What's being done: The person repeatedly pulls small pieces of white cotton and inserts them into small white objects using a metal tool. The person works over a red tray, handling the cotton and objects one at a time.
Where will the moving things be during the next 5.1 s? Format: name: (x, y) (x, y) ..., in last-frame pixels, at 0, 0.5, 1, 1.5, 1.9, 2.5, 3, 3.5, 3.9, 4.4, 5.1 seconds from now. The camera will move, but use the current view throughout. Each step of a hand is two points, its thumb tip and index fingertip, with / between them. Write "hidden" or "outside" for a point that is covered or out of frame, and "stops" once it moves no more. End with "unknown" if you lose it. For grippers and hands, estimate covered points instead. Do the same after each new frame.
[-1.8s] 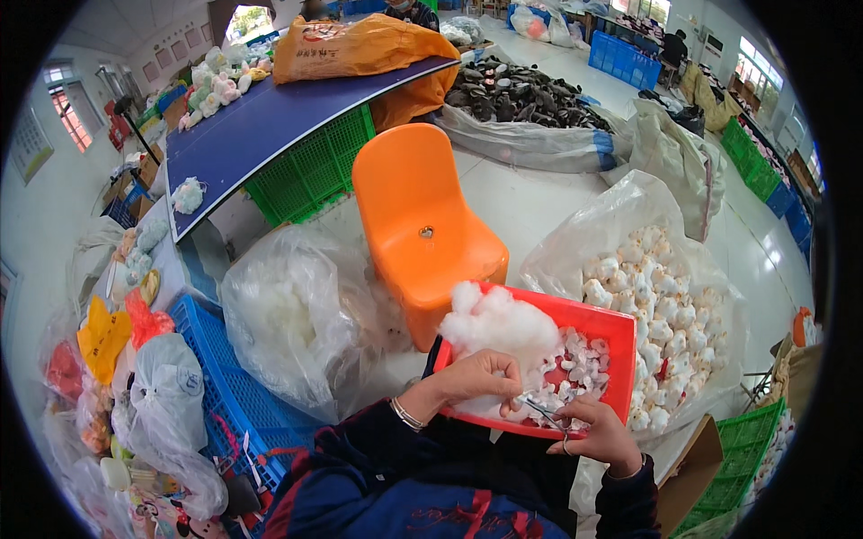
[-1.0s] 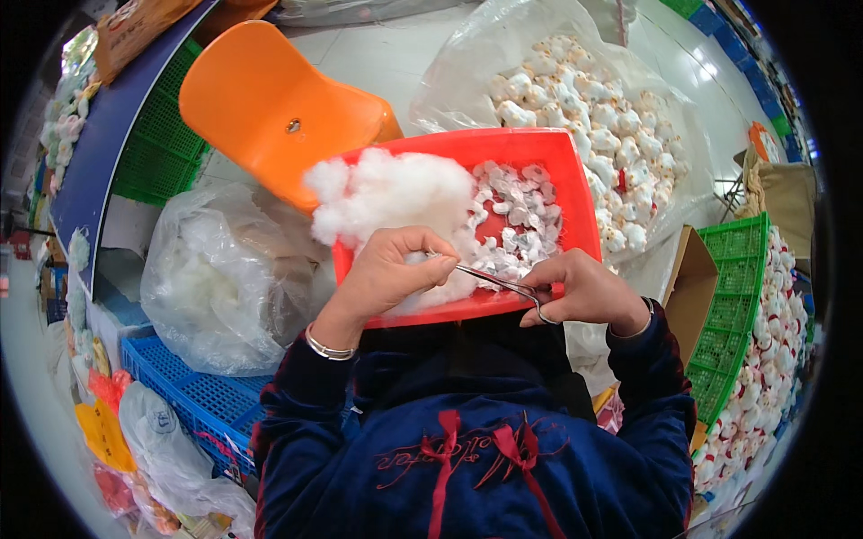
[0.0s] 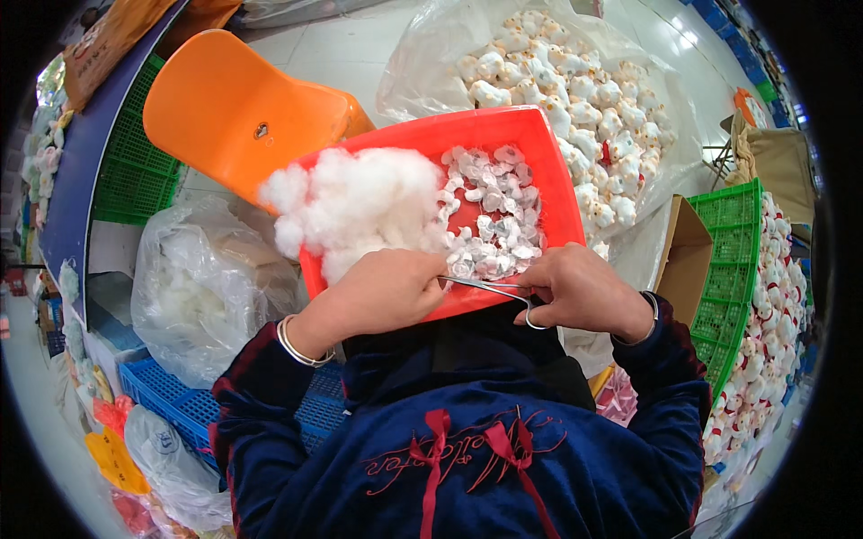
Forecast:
metal forceps: (496, 288) (552, 273) (538, 276) (530, 272) (531, 271) (535, 289) (560, 288) (540, 283) (524, 285) (493, 275) (514, 259)
small white fabric piece: (442, 278) (503, 252) (479, 258) (464, 257) (468, 247) (475, 251) (501, 251) (479, 245) (453, 222) (449, 220) (436, 212)
small tuft of white cotton: hidden hidden hidden hidden hidden hidden hidden hidden (434, 285) (441, 267) (452, 238)
left hand: (436, 285)/(434, 279) (379, 277)/(378, 269) (468, 267)/(480, 257) (448, 269)/(467, 253) (454, 254)/(455, 245) (466, 265)/(473, 248) (402, 246)/(412, 242) (467, 240)/(474, 236) (446, 228)/(453, 220) (434, 218)/(443, 203) (424, 223)/(429, 220)
right hand: (523, 323)/(530, 298) (571, 321)/(576, 296) (565, 316)/(566, 290) (558, 320)/(565, 300) (555, 319)/(562, 301) (549, 338)/(560, 330) (571, 336)/(579, 328) (560, 336)/(568, 325) (543, 341)/(546, 303) (511, 310)/(511, 271) (536, 290)/(536, 263)

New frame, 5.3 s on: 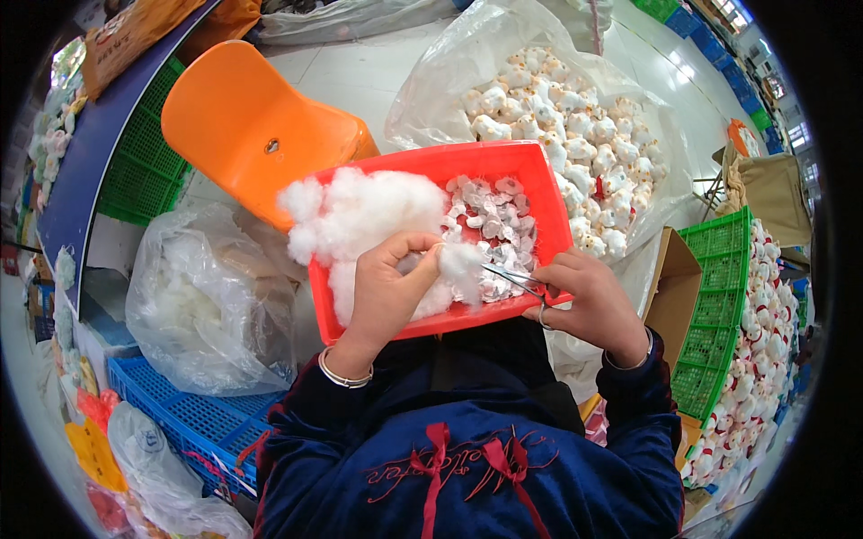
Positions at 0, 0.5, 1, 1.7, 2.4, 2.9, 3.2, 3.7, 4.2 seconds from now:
metal forceps: (516, 280) (515, 279) (513, 284) (512, 280) (502, 283) (495, 275) (509, 269) (497, 268) (498, 270)
small white fabric piece: (441, 248) (444, 251) (445, 249) (445, 248) (450, 267) (438, 252) (447, 247) (428, 241) (450, 249)
small tuft of white cotton: (462, 271) (465, 269) (461, 269) (461, 268) (467, 287) (459, 263) (462, 264) (445, 256) (461, 263)
left hand: (437, 250)/(439, 249) (444, 260)/(443, 255) (443, 257)/(442, 256) (443, 256)/(447, 246) (448, 276)/(454, 268) (438, 254)/(442, 251) (442, 253)/(447, 249) (425, 245)/(426, 246) (442, 255)/(447, 258)
right hand: (534, 314)/(535, 286) (533, 315)/(532, 285) (530, 316)/(531, 286) (528, 316)/(526, 285) (523, 316)/(519, 277) (538, 313)/(533, 255) (543, 302)/(535, 267) (545, 298)/(538, 249) (529, 305)/(521, 270)

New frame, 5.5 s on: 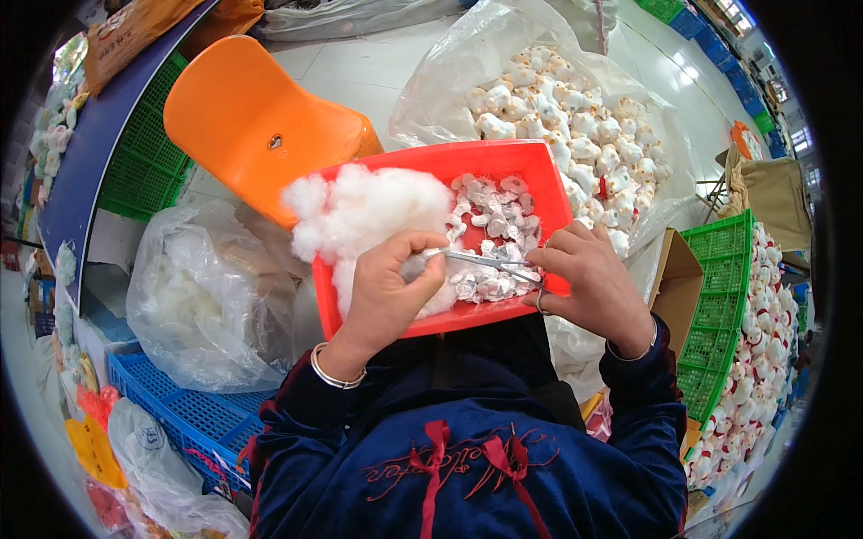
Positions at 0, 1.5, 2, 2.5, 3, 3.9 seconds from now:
metal forceps: (495, 263) (491, 274) (497, 282) (464, 272) (465, 262) (475, 245)
small white fabric piece: (436, 253) (436, 248) (453, 252) (432, 216) (428, 221) (417, 217)
left hand: (439, 260)/(442, 246) (427, 246)/(429, 243) (443, 257)/(447, 248) (426, 227)/(428, 214) (422, 234)/(422, 220) (417, 232)/(420, 223)
right hand: (539, 298)/(533, 264) (510, 321)/(515, 259) (512, 325)/(517, 299) (457, 322)/(469, 303) (470, 300)/(483, 276) (483, 298)/(496, 259)

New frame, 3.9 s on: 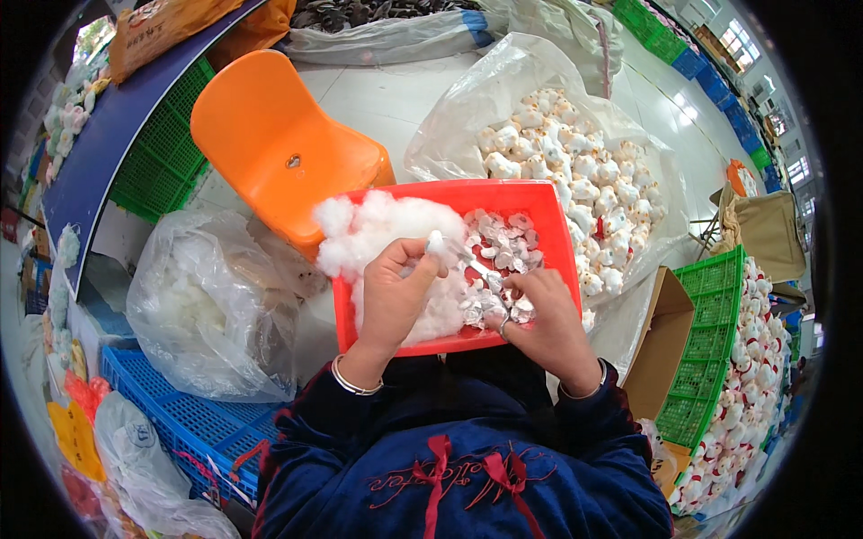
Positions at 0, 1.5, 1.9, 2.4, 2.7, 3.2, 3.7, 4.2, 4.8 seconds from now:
metal forceps: (485, 274) (477, 288) (468, 289) (505, 279) (468, 276) (481, 283) (492, 288) (489, 288) (497, 289)
small white fabric piece: (436, 244) (425, 248) (437, 248) (423, 249) (428, 252) (441, 251) (447, 274) stops
left hand: (435, 258)/(437, 250) (425, 253)/(428, 243) (440, 263)/(442, 256) (430, 256)/(436, 253) (430, 264)/(437, 250) (447, 270)/(450, 250) (438, 274)/(444, 272) (432, 278)/(443, 269) (438, 274)/(444, 272)
right hand: (491, 322)/(504, 287) (488, 325)/(493, 300) (472, 336)/(480, 321) (504, 318)/(512, 278) (490, 320)/(493, 280) (484, 325)/(489, 299) (523, 313)/(517, 286) (525, 329)/(517, 279) (534, 318)/(525, 280)

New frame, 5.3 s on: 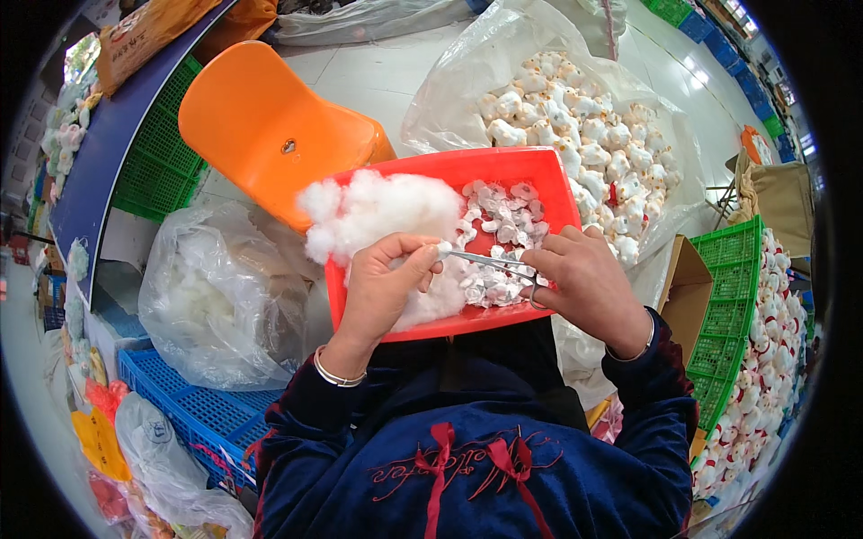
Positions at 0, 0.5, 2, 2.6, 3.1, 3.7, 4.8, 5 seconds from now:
metal forceps: (499, 263) (483, 263) (550, 222) (575, 216) (552, 237) (533, 229) (513, 270) (518, 277)
small white fabric piece: hidden hidden hidden hidden (499, 267) (492, 261) (482, 256) (482, 256)
left hand: (430, 250)/(439, 245) (426, 258)/(430, 247) (442, 255)/(444, 244) (494, 267)/(485, 262) (497, 270)/(498, 266) (478, 259)/(485, 256) (465, 257)/(473, 252) (466, 257)/(472, 253)
right hand: (534, 296)/(527, 266) (527, 298)/(518, 257) (557, 282)/(562, 251) (567, 268)/(573, 243) (543, 277)/(548, 253) (506, 271)/(511, 255) (533, 319)/(534, 262) (538, 318)/(537, 279)

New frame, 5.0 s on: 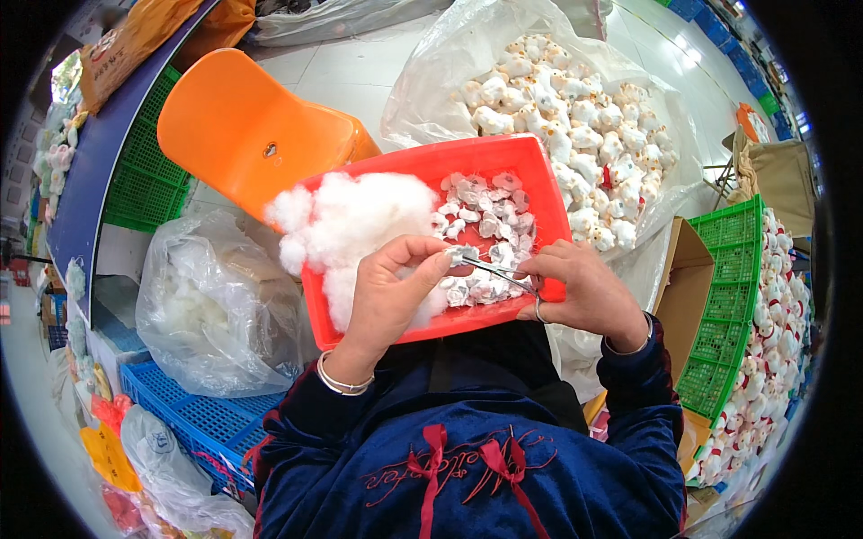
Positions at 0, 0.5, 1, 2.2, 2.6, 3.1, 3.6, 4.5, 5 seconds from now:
metal forceps: (502, 274) (501, 280) (500, 282) (507, 297) (512, 287) (525, 291) (526, 287) (505, 283) (502, 289)
small white fabric piece: (461, 255) (451, 261) (448, 264) (443, 271) (453, 260) (462, 263) stops
left hand: (442, 257)/(449, 252) (439, 261)/(448, 259) (437, 262)/(442, 256) (439, 274)/(445, 267) (448, 275)/(462, 247) (424, 273)/(439, 244) (415, 250)/(422, 255) (446, 249)/(455, 252) (450, 253)/(457, 258)
right hand: (525, 316)/(523, 275) (523, 324)/(522, 288) (523, 339)/(521, 293) (530, 340)/(535, 318) (535, 337)/(544, 316) (548, 339)/(554, 318) (548, 339)/(556, 316) (530, 328)/(534, 297) (527, 331)/(532, 301)

